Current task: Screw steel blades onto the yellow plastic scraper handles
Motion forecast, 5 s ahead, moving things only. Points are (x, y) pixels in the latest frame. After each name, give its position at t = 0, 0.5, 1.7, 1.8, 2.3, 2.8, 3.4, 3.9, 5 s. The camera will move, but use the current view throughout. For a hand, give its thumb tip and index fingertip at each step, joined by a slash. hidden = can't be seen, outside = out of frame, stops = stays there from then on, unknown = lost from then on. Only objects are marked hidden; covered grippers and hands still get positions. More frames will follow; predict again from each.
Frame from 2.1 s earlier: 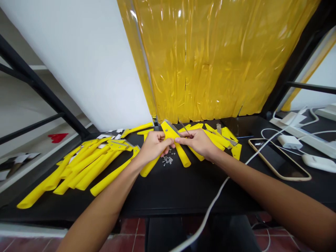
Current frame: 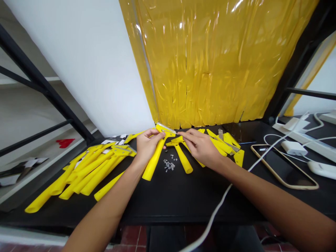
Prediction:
yellow plastic scraper with steel blade: (160, 146) (163, 148) (163, 154) (163, 153) (171, 160) (172, 161) (172, 160) (164, 152) (167, 151)
thin metal screwdriver: (177, 134) (181, 134) (192, 170) (192, 171) (189, 143) (191, 143) (189, 133) (181, 139) (183, 139)
left hand: (167, 133)/(162, 134) (171, 136)/(166, 136) (173, 139)/(169, 140) (173, 139)/(169, 140) (184, 148)/(179, 146) (186, 150)/(180, 147) (185, 150)/(179, 148) (174, 139)/(169, 138) (176, 141)/(171, 139)
right hand: (186, 140)/(175, 134) (183, 139)/(177, 135) (195, 173)/(192, 175) (195, 172)/(194, 175) (187, 146)/(184, 144) (184, 146)/(182, 146) (182, 144)/(185, 138) (189, 143)/(181, 138) (187, 143)/(180, 139)

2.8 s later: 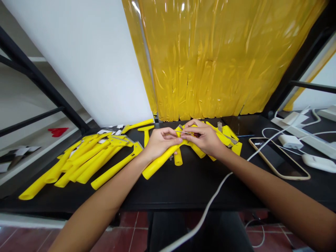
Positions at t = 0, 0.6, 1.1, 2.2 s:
yellow plastic scraper with steel blade: (170, 151) (170, 150) (162, 143) (165, 142)
thin metal screwdriver: (190, 134) (188, 124) (180, 130) (182, 130)
left hand: (185, 141)/(178, 138) (184, 141)/(177, 138) (173, 130)/(168, 129) (175, 131)/(170, 129)
right hand: (183, 137)/(181, 136) (181, 134)/(184, 129) (188, 134)/(180, 129) (186, 133)/(179, 130)

